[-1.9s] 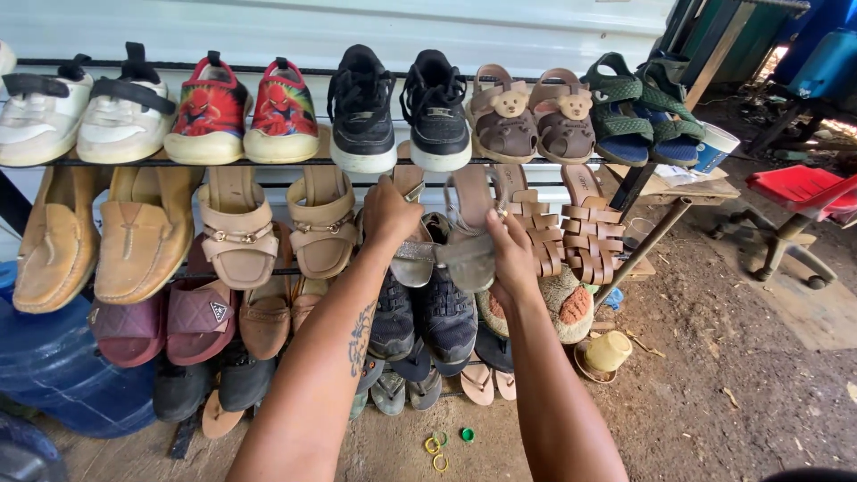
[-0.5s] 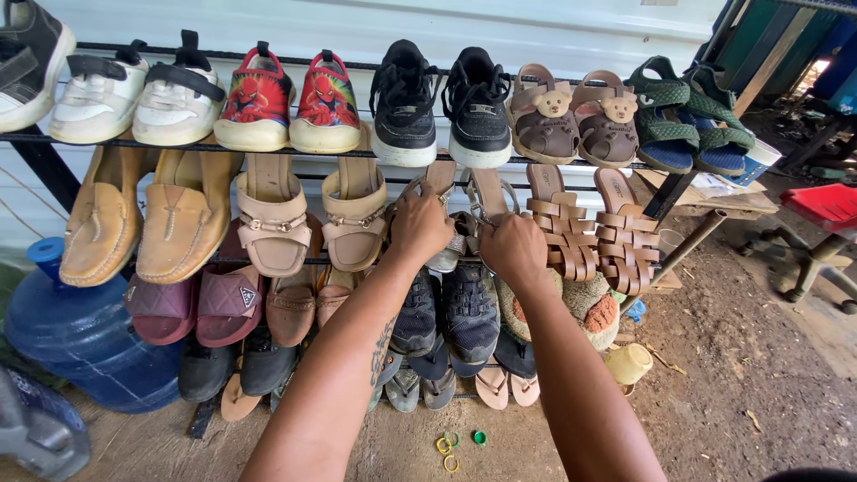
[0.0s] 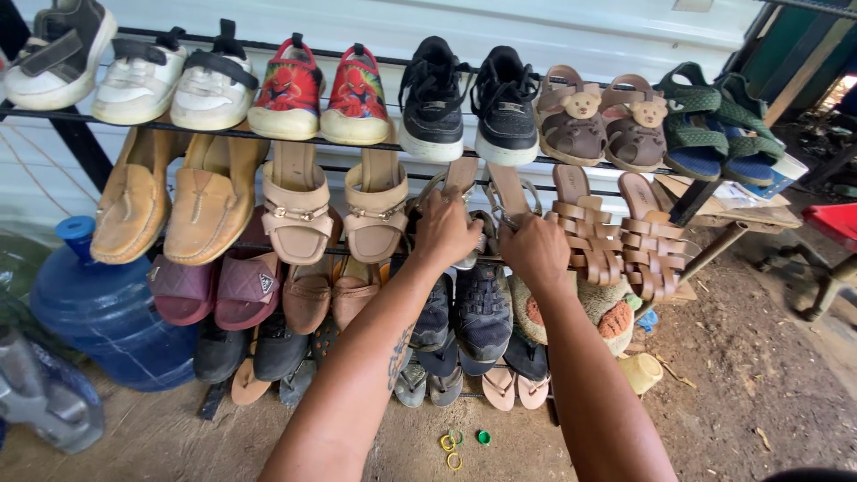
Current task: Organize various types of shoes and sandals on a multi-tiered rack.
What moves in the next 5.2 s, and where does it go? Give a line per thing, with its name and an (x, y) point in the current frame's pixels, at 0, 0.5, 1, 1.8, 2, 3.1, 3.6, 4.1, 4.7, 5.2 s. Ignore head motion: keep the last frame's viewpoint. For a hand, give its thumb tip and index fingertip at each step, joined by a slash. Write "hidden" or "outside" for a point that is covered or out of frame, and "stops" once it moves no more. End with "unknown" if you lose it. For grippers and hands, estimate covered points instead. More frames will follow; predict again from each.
silver strappy sandal: (453, 198) (460, 230) stops
silver strappy sandal: (512, 201) (513, 217) (522, 234) stops
left hand: (477, 224)/(447, 187) (439, 330)/(427, 314) (350, 319)/(339, 286) (354, 307)/(348, 274) (356, 307)/(349, 276) (353, 299)/(344, 294) (354, 321)/(343, 318) (351, 325)/(341, 319) (362, 349)/(353, 310) (332, 350)/(339, 310)
right hand: (503, 226)/(517, 227) (485, 262)/(510, 238) (473, 308)/(490, 290) (566, 236)/(620, 200) (567, 240)/(604, 208) (594, 232)/(603, 224) (621, 225)/(637, 218) (601, 233)/(617, 208) (555, 265)/(595, 258) (560, 269)/(594, 261)

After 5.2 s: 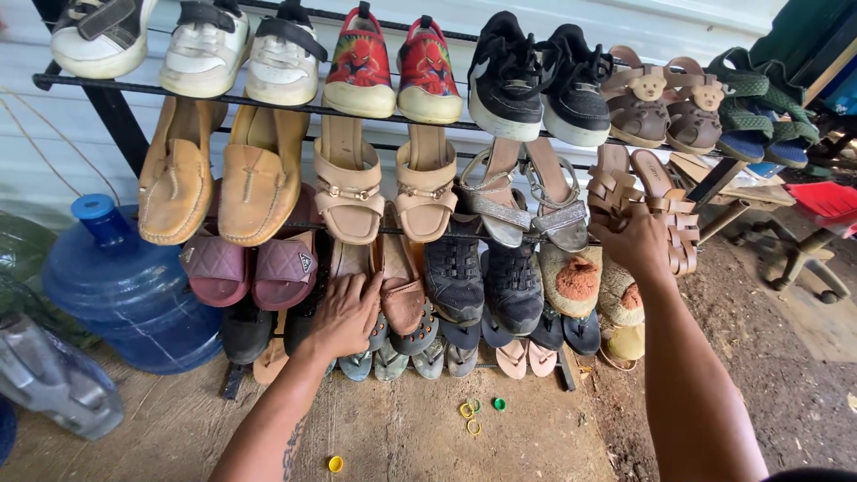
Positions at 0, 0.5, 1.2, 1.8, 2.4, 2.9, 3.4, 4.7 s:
brown woven slide sandal: (611, 190) (614, 189) (638, 196) (623, 289) (360, 309) (335, 259) (333, 259) (355, 269)
pinkish-brown loafer: (349, 270) (357, 268) (352, 267) (340, 284) (320, 422) (300, 427) (303, 426) (627, 250)
left hand: (372, 308)/(378, 270) (382, 315)/(395, 274) (370, 300)/(376, 257) (368, 319)/(374, 299) (356, 464)/(359, 447) (341, 468)/(344, 448) (344, 470)/(346, 449) (636, 298)/(649, 283)
right hand: (590, 231)/(621, 223) (590, 229)/(621, 221) (604, 227)/(639, 218) (593, 348)/(640, 328) (353, 372)/(381, 337) (322, 299)/(350, 273) (321, 305)/(348, 267) (530, 364)/(534, 361)

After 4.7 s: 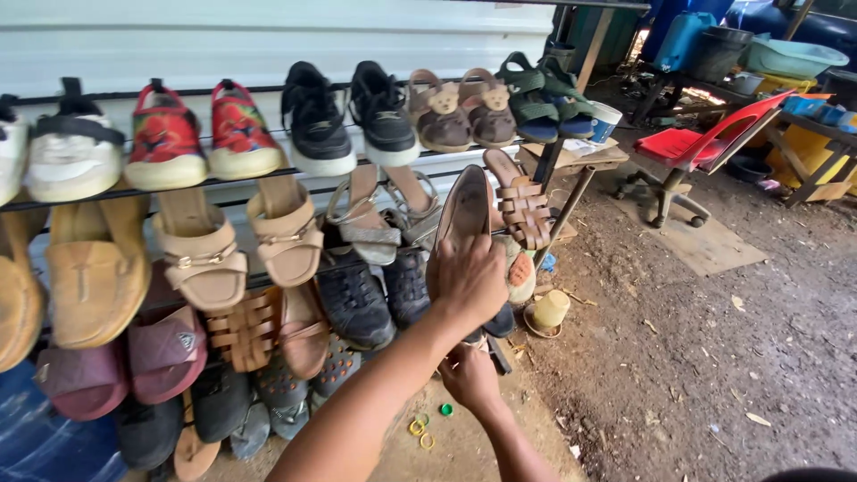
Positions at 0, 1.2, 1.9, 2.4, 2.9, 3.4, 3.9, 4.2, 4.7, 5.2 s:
brown woven slide sandal: (244, 329) (244, 329) (244, 329) (244, 329) (264, 336) (245, 349) (253, 348) (248, 342) stops
brown woven slide sandal: (521, 204) (523, 203) (529, 193) (537, 256) (461, 318) (430, 327) (427, 326) (427, 324) (373, 357) (311, 323)
pinkish-brown loafer: (462, 234) (480, 199) (477, 195) (469, 206) stops
pinkish-brown loafer: (303, 332) (303, 332) (303, 332) (303, 332) (303, 332) (303, 332) (303, 332) (311, 342) (283, 363) (230, 466)
left hand: (493, 270)/(500, 255) (494, 264)/(498, 196) (500, 288)/(503, 208) (316, 361)/(301, 366) (266, 359)/(273, 366) (254, 377)/(261, 382) (282, 373)/(292, 373) (298, 368)/(308, 371) (293, 406)/(294, 397) outside
right hand: (441, 360)/(445, 355) (534, 237)/(569, 218) (523, 225)/(554, 202) (518, 308)/(547, 278) (454, 381)/(477, 334) (428, 389)/(449, 337) (425, 391)/(447, 340) (427, 387)/(449, 335) (386, 413)/(396, 356) (301, 369)/(326, 329)

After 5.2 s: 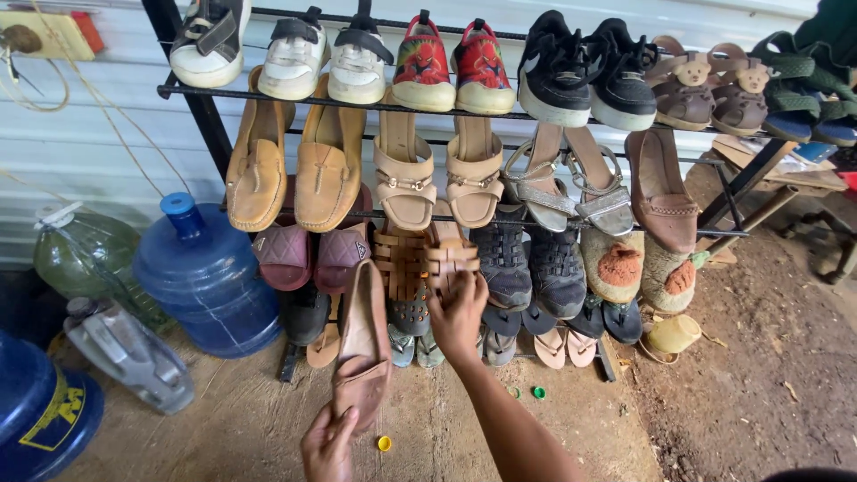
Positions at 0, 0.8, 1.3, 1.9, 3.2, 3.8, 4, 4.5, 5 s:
brown woven slide sandal: (451, 260) (444, 241) (449, 247) (449, 247) (449, 247) (441, 253) (442, 253) (452, 255) (452, 255)
pinkish-brown loafer: (363, 351) (334, 359) (346, 356) (449, 322) (454, 322) (397, 329) (409, 333) (547, 332) (794, 312)
left hand: (353, 410)/(350, 390) (326, 423)/(321, 399) (340, 417)/(334, 393) (426, 376)/(426, 360) (428, 377)/(430, 362) (382, 388)/(381, 369) (389, 391)/(389, 375) (516, 399)/(506, 372) (617, 394)/(613, 370)
right hand: (434, 296)/(466, 269) (420, 260)/(459, 247) (438, 268)/(466, 241) (545, 287)/(592, 273) (493, 304)/(504, 276) (439, 298)/(436, 272) (439, 302)/(437, 279) (521, 376)/(546, 345) (703, 341)/(762, 332)

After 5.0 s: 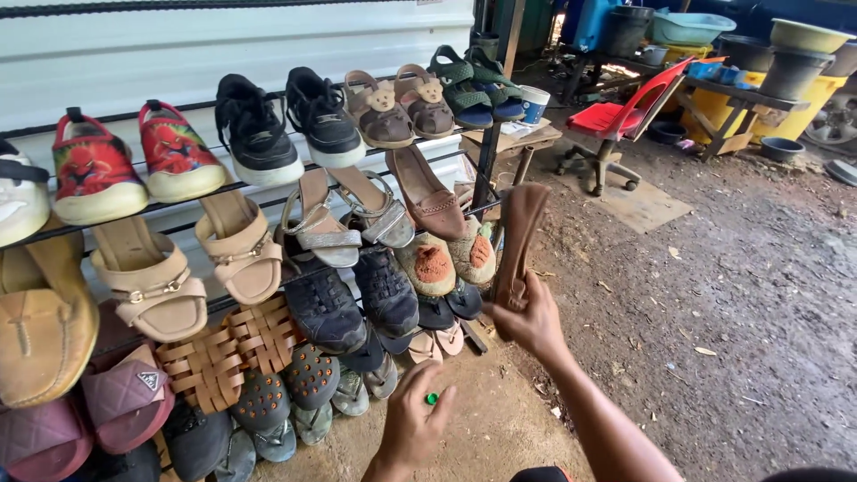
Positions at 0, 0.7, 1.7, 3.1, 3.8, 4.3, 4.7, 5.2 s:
pinkish-brown loafer: (516, 254) (462, 176) (467, 185) (466, 170) stops
left hand: (451, 389)/(442, 369) (393, 405)/(387, 391) (453, 245)/(434, 207) outside outside (200, 468)/(205, 466) (184, 480)/outside (216, 463)/outside
right hand: (483, 307)/(519, 274) (456, 212)/(486, 194) (464, 217)/(486, 187) (456, 379)/(471, 389) (468, 418)/(469, 398) (475, 423)/(472, 410) (477, 417)/(472, 402) (364, 410)/(359, 394)

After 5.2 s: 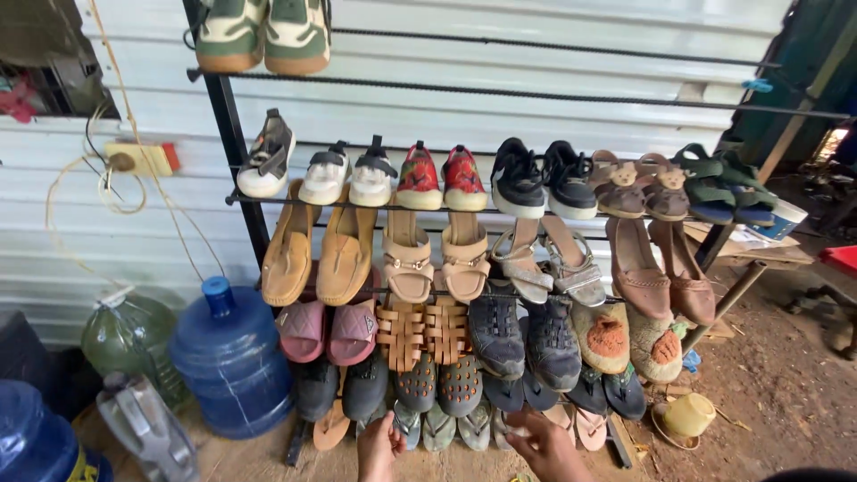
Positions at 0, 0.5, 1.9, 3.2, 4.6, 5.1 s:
black lace-up sneaker: (364, 386) (364, 386) (364, 386) (375, 461) (472, 449) (770, 284)
black lace-up sneaker: (315, 388) (315, 388) (315, 388) (315, 388) (300, 441) (385, 350)
left hand: (390, 409)/(390, 427) (418, 385)/(412, 374) outside/(421, 427) outside outside unknown
right hand: (509, 437)/(508, 422) (540, 369)/(538, 357) outside outside/(412, 463) (513, 479)/(512, 437) (793, 349)/(811, 294)

